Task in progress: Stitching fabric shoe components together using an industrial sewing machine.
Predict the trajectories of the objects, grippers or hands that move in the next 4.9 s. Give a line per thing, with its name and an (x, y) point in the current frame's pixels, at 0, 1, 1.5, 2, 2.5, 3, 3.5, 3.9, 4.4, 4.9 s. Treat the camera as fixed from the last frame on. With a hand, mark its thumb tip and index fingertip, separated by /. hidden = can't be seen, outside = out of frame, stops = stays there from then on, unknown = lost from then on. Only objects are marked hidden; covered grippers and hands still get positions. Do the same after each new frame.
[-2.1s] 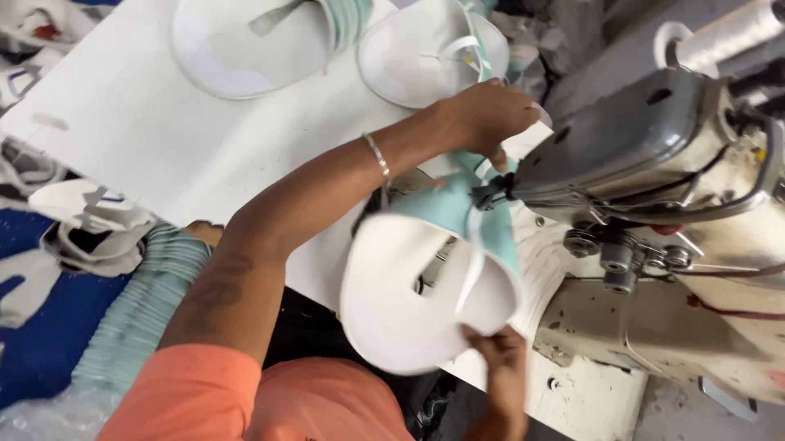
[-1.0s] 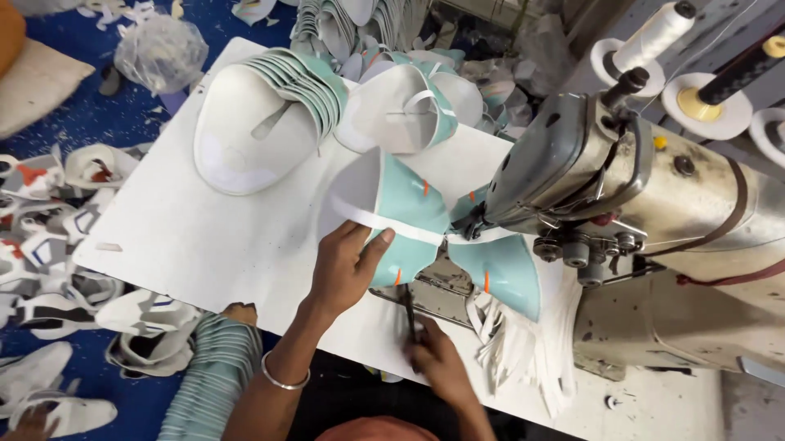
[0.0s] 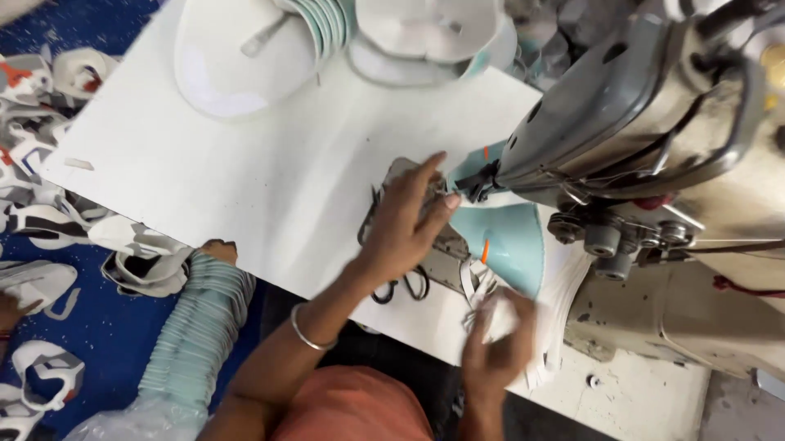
teal and white shoe upper: (500, 235) (482, 236) (495, 217) (477, 181) (463, 152) (475, 133) stops
stack of teal and white shoe uppers: (255, 43) (255, 43) (255, 43) (255, 43) (255, 43) (238, 28) (230, 102) (231, 113) (251, 116) (264, 123)
left hand: (452, 196)/(437, 150) (452, 189)/(478, 159) (457, 206)/(471, 181) (456, 219)/(458, 195) (442, 207)/(450, 175) (292, 54)/(272, 28) (263, 132)/(250, 110) (254, 142)/(244, 131) (253, 142)/(248, 126) (255, 142)/(252, 127)
right hand: (472, 300)/(492, 284) (484, 239)/(489, 225) (507, 242)/(519, 231) (485, 247)/(484, 213) (472, 245)/(488, 203) (509, 332)/(518, 321) (475, 298)/(475, 285) (553, 339)/(546, 329) outside outside

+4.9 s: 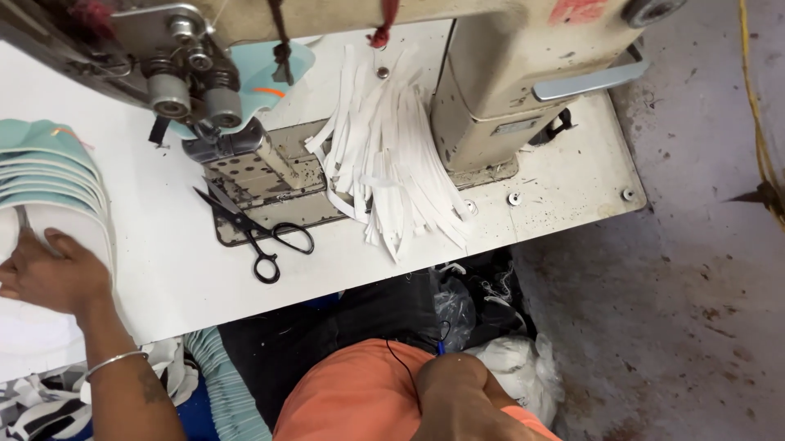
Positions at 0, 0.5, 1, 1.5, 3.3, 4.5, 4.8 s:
teal and white shoe upper: hidden hidden hidden hidden (185, 289) (209, 313) (224, 316)
stack of teal and white shoe uppers: (43, 233) (12, 227) outside outside outside stops
white fabric strip: hidden hidden hidden hidden hidden (208, 314) (226, 317)
left hand: (56, 252)/(43, 243) (54, 241)/(36, 232) (47, 236)/(33, 230) (43, 228)/(26, 222) (126, 252)/(91, 256) (175, 294)/(154, 254) (183, 295)/(182, 269)
right hand: outside (384, 236)/(385, 233) (417, 176)/(427, 177) (359, 204)/(363, 191) unknown

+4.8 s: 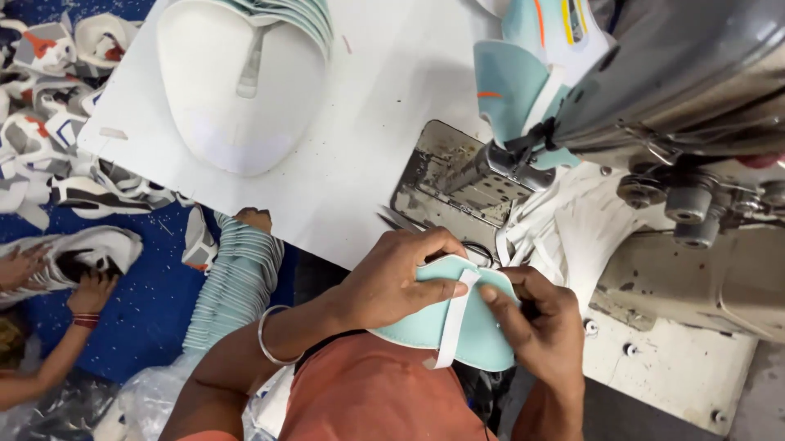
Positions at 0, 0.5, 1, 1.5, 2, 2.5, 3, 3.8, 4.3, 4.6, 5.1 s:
teal and white shoe upper: (518, 96) (518, 96) (518, 96) (518, 96) (518, 96) (518, 96) (518, 96) (518, 96) (518, 96) (548, 87) (432, 100)
teal and white shoe upper: (451, 316) (465, 310) (477, 264) (479, 204) (490, 209) (498, 214) (495, 192) (497, 214) (510, 209) (489, 236) (573, 200)
white fabric strip: (454, 318) (459, 318) (478, 275) (478, 233) (491, 217) (528, 112) (503, 198) (520, 176) (515, 201) (519, 209) (519, 209)
left hand: (463, 291)/(465, 261) (480, 281)/(479, 258) (494, 222)/(490, 213) (501, 165)/(496, 145) (491, 183)/(495, 145) (532, 172)/(530, 167) (497, 237)/(503, 223) (498, 222)/(507, 214) (506, 227)/(512, 218) (587, 71)/(587, 2) (444, 135)/(427, 120)
right hand: (485, 290)/(486, 279) (490, 285)/(493, 285) (505, 224)/(517, 223) (512, 166)/(542, 153) (541, 194)/(578, 175) (521, 245)/(538, 177) (517, 241)/(543, 165) (662, 309)/(698, 260) outside (554, 313)/(577, 279) (471, 288)/(480, 250)

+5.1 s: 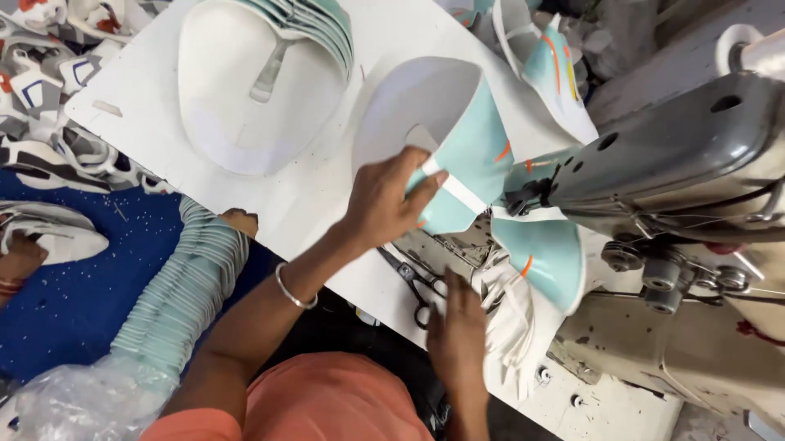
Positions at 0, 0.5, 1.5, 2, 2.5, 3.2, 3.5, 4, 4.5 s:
black scissors: (411, 277) (445, 307) (440, 219) stops
teal and white shoe upper: (435, 147) (436, 131) (469, 69) stops
teal and white shoe upper: (540, 251) (540, 251) (517, 233) (513, 241) (526, 185) (497, 163) (508, 155) stops
white fabric strip: (493, 252) (493, 252) (516, 235) (529, 225) (528, 206) (527, 178) (526, 165) stops
left hand: (445, 178)/(432, 164) (448, 184)/(438, 173) (493, 199)/(516, 173) (492, 200)/(517, 174) (497, 215)/(511, 190) (483, 213)/(498, 183) (382, 176)/(369, 138) (295, 163)/(279, 119) (291, 174)/(282, 98)
right hand: (442, 319)/(456, 284) (459, 358)/(434, 312) (528, 252)/(541, 236) (524, 244)/(528, 232) (532, 246)/(543, 224) (514, 250)/(521, 206) (532, 293)/(548, 273) (538, 279)/(549, 279) (552, 300)/(557, 295)

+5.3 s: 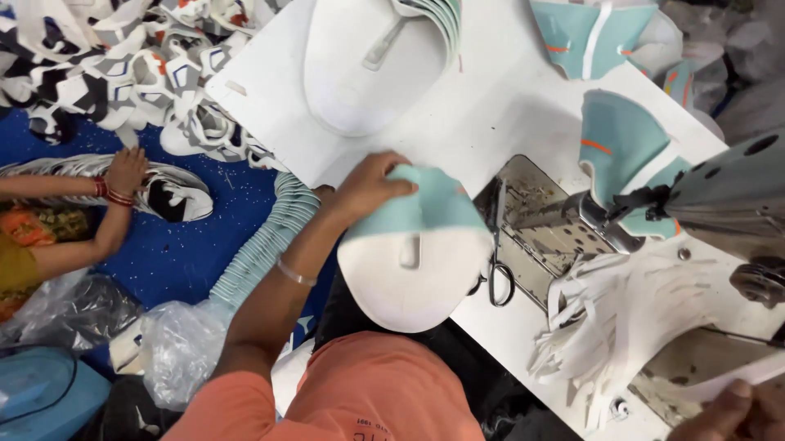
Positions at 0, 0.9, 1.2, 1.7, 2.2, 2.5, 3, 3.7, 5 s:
teal and white shoe upper: (415, 245) (499, 301) (506, 324) (504, 328) (507, 326) (518, 314) (539, 275) (567, 273) (542, 265)
white fabric strip: (736, 377) (511, 295) (506, 316) (508, 324) (510, 319) (526, 304) (555, 267) (591, 261) (604, 271)
left hand: (416, 192)/(409, 171) (518, 281)/(519, 250) (523, 294)/(527, 260) (532, 297)/(531, 277) (534, 289)/(539, 264) (551, 273)/(554, 263) (581, 223)/(583, 209) (550, 279)/(595, 225) (576, 266)/(599, 256)
right hand: (728, 395)/(726, 390) (515, 304)/(516, 297) (544, 304)/(551, 293) (534, 306)/(541, 306) (540, 296)/(538, 303) (561, 277)/(569, 284) (590, 234)/(623, 241) (611, 290)/(662, 258) (596, 288)/(634, 227)

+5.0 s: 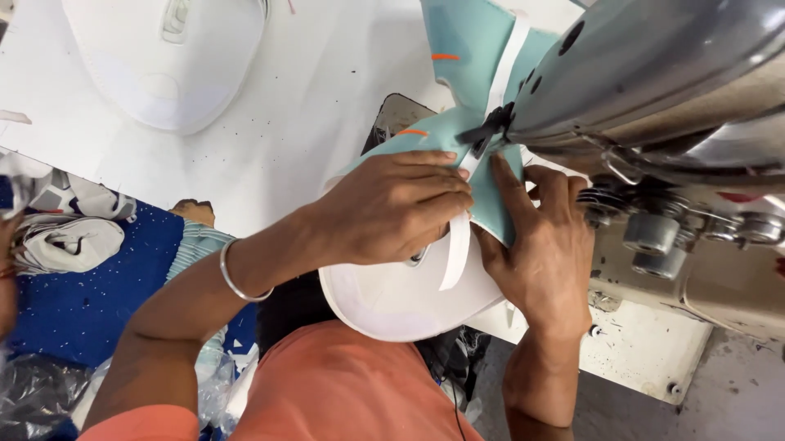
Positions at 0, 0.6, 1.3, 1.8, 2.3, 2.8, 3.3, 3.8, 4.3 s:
black scissors: (352, 185) (352, 185) (352, 185) (352, 185) (353, 244) (371, 311) (382, 263) (381, 233) (381, 233)
teal and white shoe upper: (485, 51) (485, 51) (517, 33) (372, 93) (337, 71) (337, 79) outside stops
teal and white shoe upper: (423, 220) (422, 227) (542, 205) (542, 205) (542, 205) (542, 205) (542, 205) (520, 196) (513, 192)
white fabric strip: (507, 64) (507, 64) (520, 45) (397, 117) (399, 131) (405, 135) outside stops
white fabric strip: (459, 227) (446, 209) (476, 201) (476, 201) (476, 201) (476, 201) (476, 201) (544, 157) (544, 159)
left hand: (446, 218)/(465, 201) (435, 224)/(460, 206) (520, 42)/outside (373, 116)/(345, 98) (356, 129)/(335, 115) (358, 138)/(339, 134) (447, 118)/(421, 42) (476, 137)/(504, 100) (472, 114)/(507, 79)
right hand: (481, 230)/(499, 155) (484, 253)/(532, 188) (542, 342)/(574, 289) (379, 290)/(407, 253) (367, 257)/(406, 222) (427, 306)/(405, 239) (415, 269)/(428, 235) (507, 216)/(522, 187) (508, 208)/(519, 181)

